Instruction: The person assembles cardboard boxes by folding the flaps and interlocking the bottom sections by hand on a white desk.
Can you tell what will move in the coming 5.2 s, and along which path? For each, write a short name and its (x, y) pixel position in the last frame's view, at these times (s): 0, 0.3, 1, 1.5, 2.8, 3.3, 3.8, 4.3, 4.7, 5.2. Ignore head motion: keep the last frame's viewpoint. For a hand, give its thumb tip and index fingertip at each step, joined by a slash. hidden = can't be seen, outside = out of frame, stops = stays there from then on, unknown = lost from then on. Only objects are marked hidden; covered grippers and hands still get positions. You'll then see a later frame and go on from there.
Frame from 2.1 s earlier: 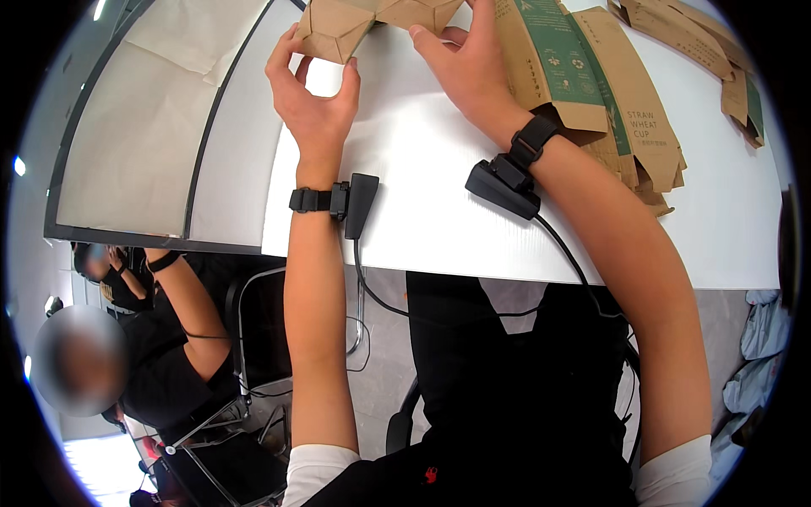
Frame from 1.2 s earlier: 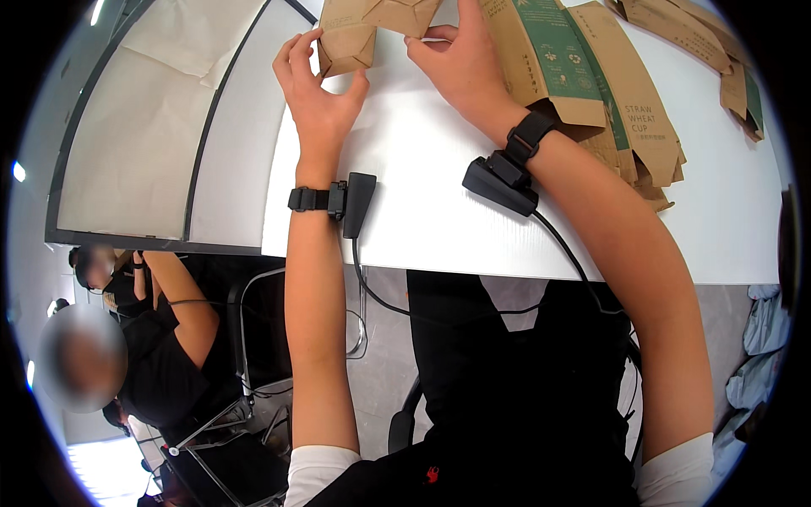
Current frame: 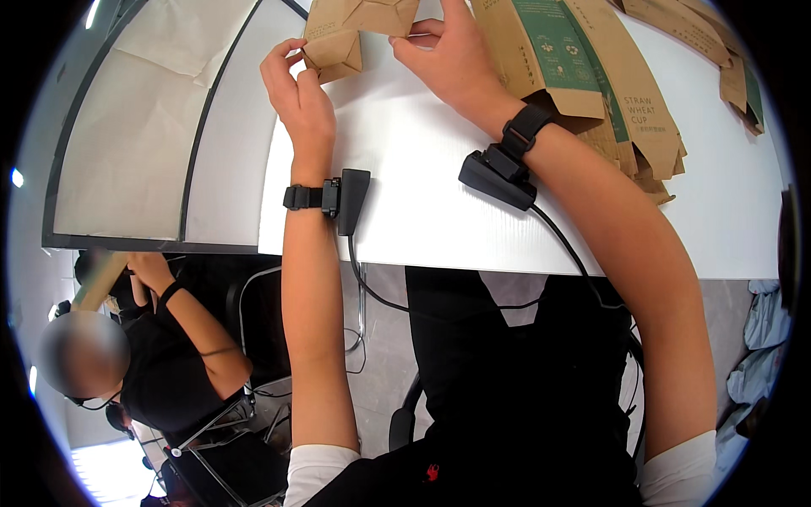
brown and green cardboard box: (332, 48) (342, 56) (376, 60) (373, 57) (288, 57) stops
brown and green cardboard box: (379, 14) (360, 18) (362, 13) (355, 15) (259, 39) stops
brown and green cardboard box: hidden hidden (273, 139) (270, 123) (188, 261) (389, 89) outside outside outside outside
left hand: (305, 71)/(303, 41) (312, 74)/(311, 41) (348, 76)/(328, 32) (282, 163)/(235, 135) (233, 308)/(169, 284) (399, 117)/(321, 70) outside (471, 14)/outside outside outside
right hand: (395, 38)/outside (385, 42)/outside (397, 46)/outside (380, 63)/outside (273, 127)/(267, 65) (537, 62)/(521, 42) (526, 24)/outside (478, 25)/outside (485, 18)/outside (488, 11)/outside

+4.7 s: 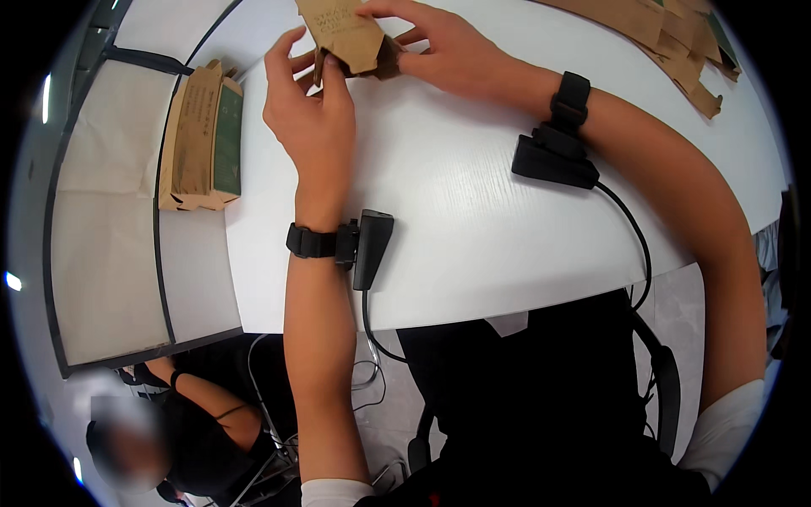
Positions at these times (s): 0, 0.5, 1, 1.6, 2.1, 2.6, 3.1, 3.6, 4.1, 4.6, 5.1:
brown and green cardboard box: (345, 33) (340, 45) (346, 25) (345, 26) (335, 31) (346, 27) (347, 36) (344, 30) (342, 30) (340, 36) (330, 43)
left hand: (331, 54)/(309, 34) (311, 62)/(306, 53) (326, 67)/(334, 44) (364, 62)/(349, 60) (337, 57)/(323, 59) (355, 64)/(306, 41) (356, 58)/(338, 47) (354, 55)/(316, 37) (314, 53)/(301, 52) (352, 56)/(297, 12) (335, 65)/(285, 26)
right hand: (387, 57)/(355, 11) (387, 49)/(361, 5) (387, 9)/(392, 10) (385, 25)/outside (381, 49)/(335, 16) (386, 30)/outside (382, 47)/(356, 2) (378, 57)/outside (375, 73)/(351, 7) (364, 68)/(332, 1) (368, 71)/(322, 0)

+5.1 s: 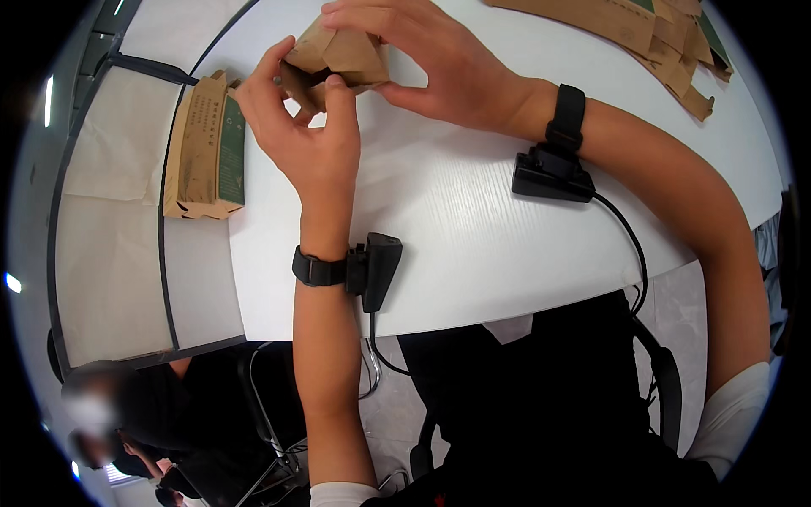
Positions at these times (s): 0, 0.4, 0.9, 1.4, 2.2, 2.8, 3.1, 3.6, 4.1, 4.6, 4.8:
brown and green cardboard box: (336, 56) (341, 42) (337, 43) (340, 51) (346, 47) (346, 54) (343, 56) (339, 59) (348, 55) (355, 49) (353, 49)
left hand: (340, 77)/(292, 38) (344, 77)/(317, 32) (342, 72)/(335, 56) (309, 75)/(315, 66) (336, 76)/(318, 53) (339, 73)/(327, 63) (339, 76)/(329, 67) (333, 76)/(316, 66) (333, 76)/(303, 50) (341, 74)/(311, 42) (344, 75)/(310, 45)
right hand: (372, 83)/(328, 16) (390, 66)/outside (386, 68)/outside (377, 78)/(335, 20) (377, 70)/(330, 26) (370, 83)/(327, 47) (368, 83)/(323, 38) (364, 89)/(317, 41) (382, 86)/(335, 17) (378, 88)/(349, 7) (378, 92)/(346, 18)

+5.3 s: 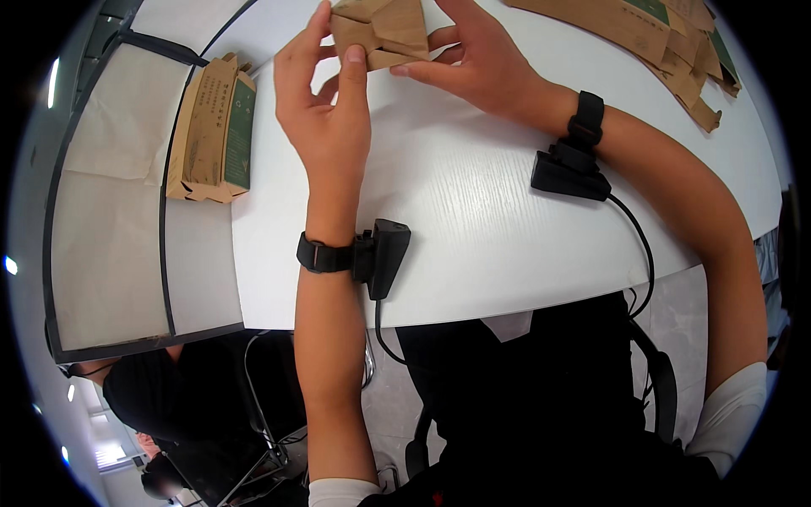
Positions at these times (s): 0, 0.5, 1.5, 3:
brown and green cardboard box: (379, 28) (372, 25) (290, 104) (180, 100)
left hand: (358, 52)/(328, 12) (355, 54)/(325, 28) (298, 149)/(253, 155) (230, 134)/(224, 100)
right hand: (407, 64)/outside (420, 54)/outside (431, 105)/(390, 38) (435, 110)/(395, 59)

